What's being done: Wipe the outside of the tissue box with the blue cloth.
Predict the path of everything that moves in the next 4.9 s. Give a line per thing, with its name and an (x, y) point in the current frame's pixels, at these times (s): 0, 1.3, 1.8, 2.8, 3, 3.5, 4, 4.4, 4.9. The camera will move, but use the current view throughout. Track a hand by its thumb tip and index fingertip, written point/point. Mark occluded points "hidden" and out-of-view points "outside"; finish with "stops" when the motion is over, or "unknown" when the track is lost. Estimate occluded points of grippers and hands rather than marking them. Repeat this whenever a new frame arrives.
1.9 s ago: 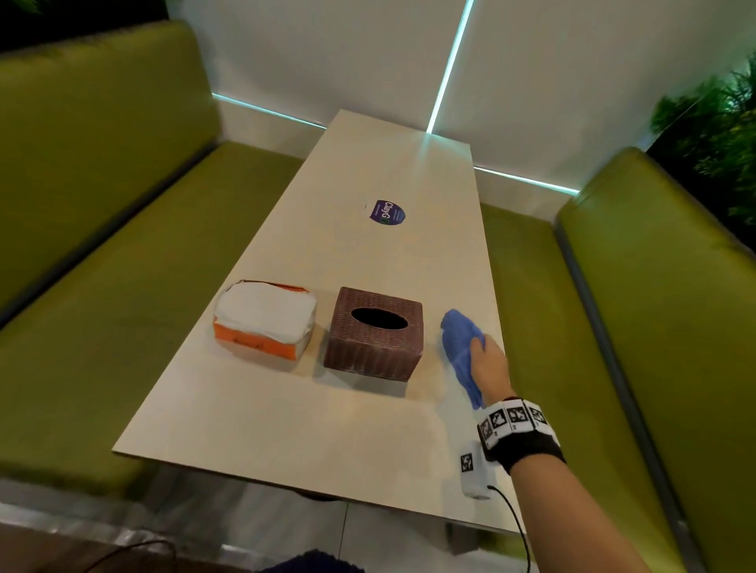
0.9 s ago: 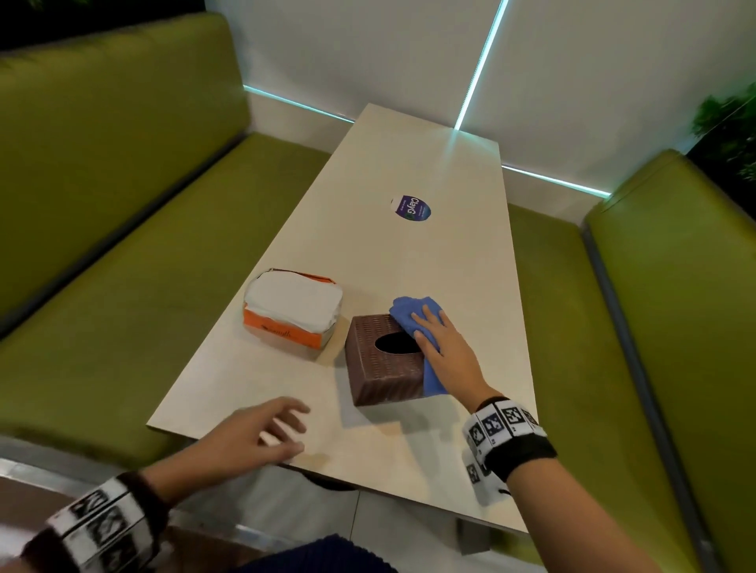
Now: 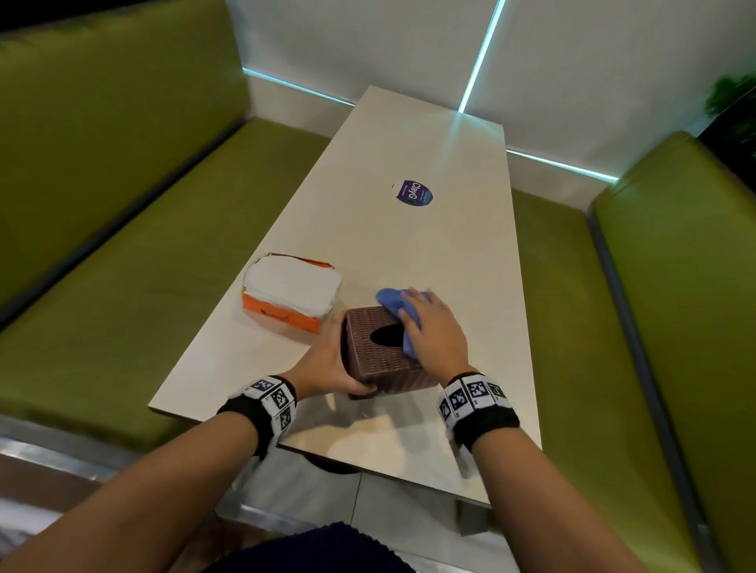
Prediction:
blue cloth: (402, 310) (429, 309) (425, 309) (436, 303) (397, 308) (405, 301) (385, 312) (439, 300) (436, 303)
brown woven tissue box: (383, 350) (384, 347) (380, 346) (393, 341) (416, 340) (412, 341) (420, 339) (393, 342) (394, 342)
left hand: (378, 386)/(361, 314) (377, 387)/(361, 314) (376, 386)/(359, 314) (378, 385)/(363, 311) (377, 362)/(364, 325) (378, 376)/(355, 309) (381, 357)/(365, 325) (379, 386)/(361, 311) (381, 386)/(361, 311)
right hand: (405, 311)/(402, 292) (413, 324)/(423, 302) (393, 339)/(404, 312) (426, 315)/(433, 293) (369, 337)/(377, 327) (379, 324)/(387, 298) (367, 333)/(372, 324) (427, 318)/(440, 299) (429, 325)/(436, 303)

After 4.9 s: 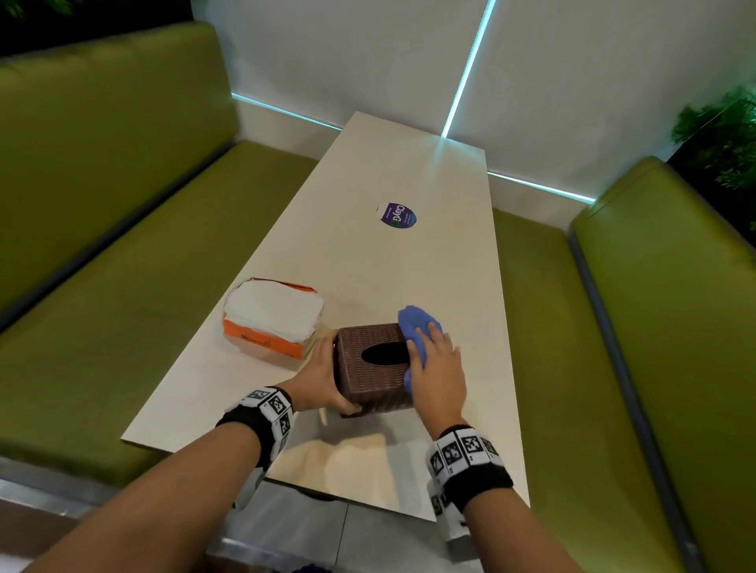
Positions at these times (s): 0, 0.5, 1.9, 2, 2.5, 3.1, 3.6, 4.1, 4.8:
blue cloth: (417, 327) (413, 320) (376, 297) (355, 324) (360, 315) (383, 317) (424, 323) (427, 325) (356, 317)
brown woven tissue box: (376, 366) (375, 366) (397, 355) (403, 352) (404, 353) (381, 355) (374, 356) (373, 356) (406, 356)
dark brown tissue box lid: hidden hidden (420, 378) (412, 380) (412, 379) (377, 385) (378, 388) (377, 387) (415, 380)
left hand: (362, 412)/(343, 335) (364, 407)/(343, 333) (358, 390)/(348, 334) (359, 383)/(345, 339) (355, 391)/(347, 326) stops
right hand: (410, 349)/(417, 327) (404, 333)/(404, 315) (362, 308)/(367, 299) (333, 336)/(342, 307) (339, 333)/(350, 305) (381, 344)/(372, 314) (386, 322)/(394, 309) (393, 322)/(392, 313) (353, 329)/(354, 307)

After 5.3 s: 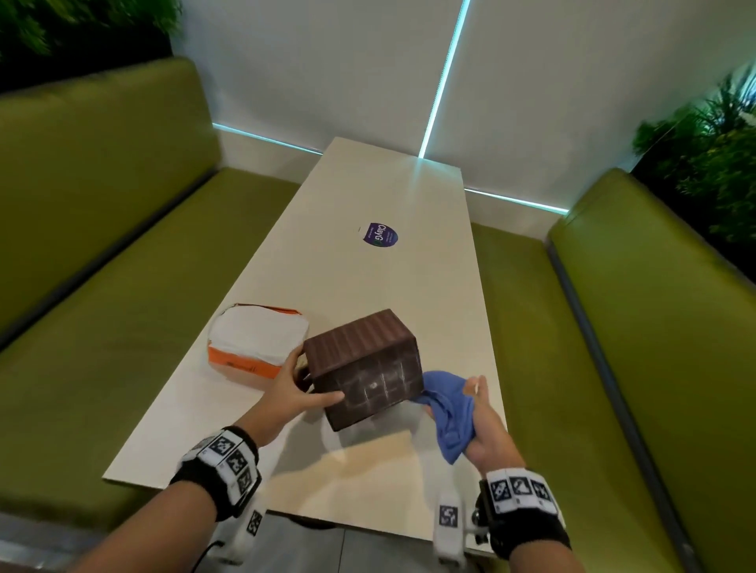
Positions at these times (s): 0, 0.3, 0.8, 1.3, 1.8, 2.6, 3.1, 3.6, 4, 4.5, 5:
blue cloth: (448, 410) (409, 437) (431, 424) (351, 323) (365, 315) (406, 325) (433, 357) (399, 431) (425, 435) (448, 355) (379, 335)
brown woven tissue box: (363, 360) (371, 349) (376, 357) (381, 377) (377, 376) (375, 375) (385, 372) (352, 350) (372, 354) (363, 367) (356, 375)
dark brown tissue box lid: (373, 385) (380, 368) (370, 388) (371, 410) (371, 408) (384, 402) (388, 405) (355, 350) (370, 375) (364, 397) (366, 404)
left hand: (341, 398)/(321, 346) (351, 393)/(340, 351) (357, 395)/(350, 333) (366, 407)/(347, 344) (371, 404)/(362, 341) (376, 412)/(351, 342) (377, 418)/(357, 350) (347, 378)/(341, 345) (320, 377)/(304, 319) (341, 403)/(325, 345) (354, 412)/(335, 350)
right hand: (468, 379)/(451, 385) (402, 388)/(382, 378) (392, 395)/(393, 363) (346, 328)/(348, 310) (356, 323)/(356, 309) (387, 322)/(387, 316) (440, 336)/(429, 344) (398, 382)/(375, 375) (397, 402)/(388, 372) (436, 337)/(468, 315) (383, 345)/(376, 334)

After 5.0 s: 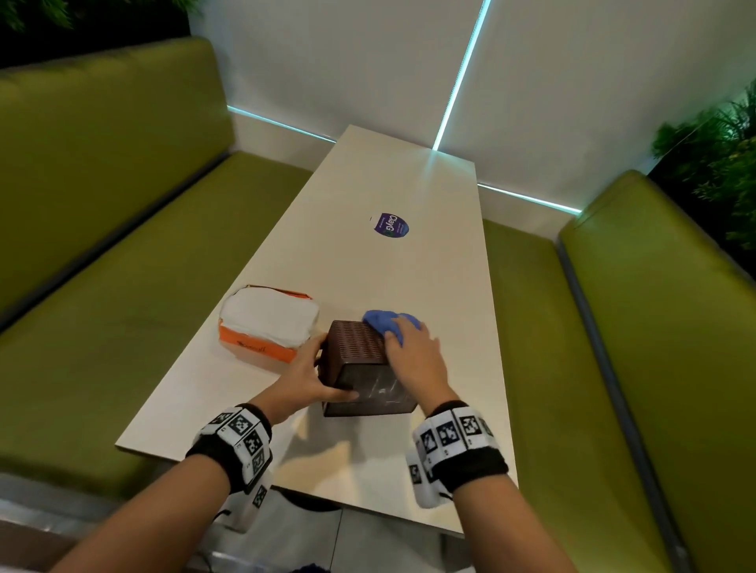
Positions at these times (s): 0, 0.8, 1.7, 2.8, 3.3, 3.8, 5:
blue cloth: (389, 323) (372, 323) (442, 356) (463, 310) (394, 306) (434, 305) (415, 337)
brown woven tissue box: (364, 360) (398, 368) (381, 364) (383, 347) (375, 354) (379, 336) (365, 301)
dark brown tissue box lid: (373, 389) (409, 393) (383, 395) (384, 381) (385, 392) (381, 365) (369, 292)
left hand: (361, 395)/(345, 335) (368, 399)/(356, 339) (364, 406)/(342, 338) (374, 375)/(359, 314) (381, 383)/(368, 324) (365, 353)/(350, 300) (342, 296)/(348, 300)
right hand: (392, 332)/(385, 321) (353, 336)/(356, 317) (446, 344)/(440, 337) (452, 310)/(496, 271) (394, 299)/(384, 304) (443, 286)/(410, 276) (404, 328)/(445, 305)

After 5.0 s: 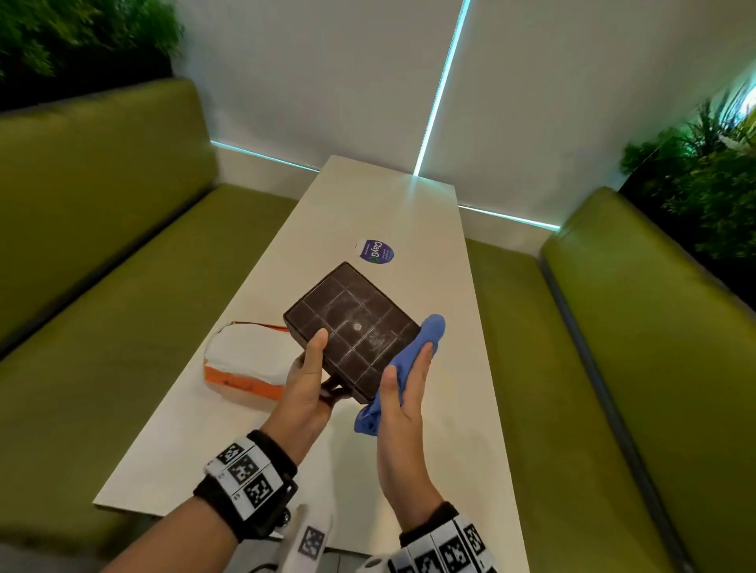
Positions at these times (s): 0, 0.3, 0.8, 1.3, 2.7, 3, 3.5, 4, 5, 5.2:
blue cloth: (402, 371) (416, 362) (437, 404) (429, 417) (408, 361) (337, 391) (391, 391) (397, 376) (443, 397) (443, 422)
brown woven tissue box: (351, 336) (355, 345) (377, 386) (368, 417) (364, 411) (381, 408) (359, 410) (361, 408) (371, 404) (370, 401)
dark brown tissue box lid: (354, 326) (363, 330) (385, 367) (369, 403) (367, 399) (381, 398) (361, 398) (359, 396) (370, 391) (370, 388)
left hand: (327, 331)/(335, 333) (345, 350)/(349, 346) (354, 418)/(311, 354) (343, 454)/(324, 366) (346, 449)/(337, 376) (348, 423)/(336, 373) (347, 448)/(337, 374) (348, 447)/(337, 376) (344, 446)/(332, 364) (342, 443)/(330, 363)
right hand: (390, 362)/(430, 336) (397, 353)/(422, 322) (420, 384)/(417, 363) (428, 396)/(420, 393) (399, 381)/(404, 358) (315, 426)/(322, 407) (368, 417)/(376, 406) (376, 405)/(384, 381) (426, 416)/(437, 396) (416, 373)/(435, 348)

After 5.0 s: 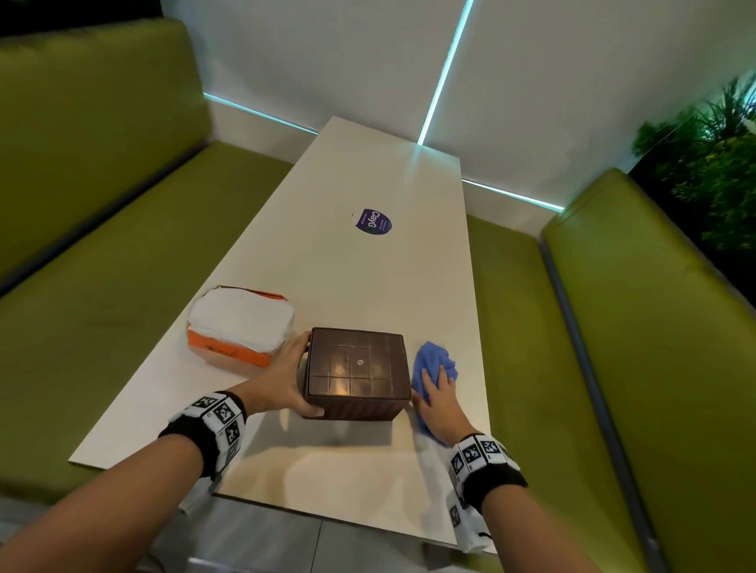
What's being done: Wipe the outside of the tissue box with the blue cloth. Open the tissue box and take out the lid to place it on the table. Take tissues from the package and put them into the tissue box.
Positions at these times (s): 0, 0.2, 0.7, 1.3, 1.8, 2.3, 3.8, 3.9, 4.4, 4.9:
blue cloth: (432, 372) (431, 395) stops
brown woven tissue box: (357, 377) (356, 374) (351, 364) (355, 363) (355, 371) (357, 366) (361, 357) stops
dark brown tissue box lid: (358, 363) (358, 360) (354, 350) (356, 346) (356, 346) (367, 307) (319, 473) stops
orange and white tissue package: (240, 326) (240, 326) (240, 326) (240, 326) (240, 326) (240, 326) (240, 326) (240, 326) (245, 324) (240, 352)
left hand: (329, 416)/(321, 334) (327, 413)/(319, 333) (322, 400)/(322, 323) (322, 398)/(325, 324) (322, 399)/(325, 323) (325, 395)/(309, 330) (217, 331)/(232, 325) (225, 317)/(239, 311) (219, 318)/(248, 301) (222, 342)/(243, 312)
right hand: (414, 391)/(426, 371) (406, 348)/(427, 323) (373, 401)/(373, 312) (371, 399)/(368, 309) (383, 387)/(365, 325) (404, 333)/(393, 318) (301, 374)/(296, 368) (268, 351)/(263, 340) (243, 361)/(242, 346) (249, 342)/(255, 318)

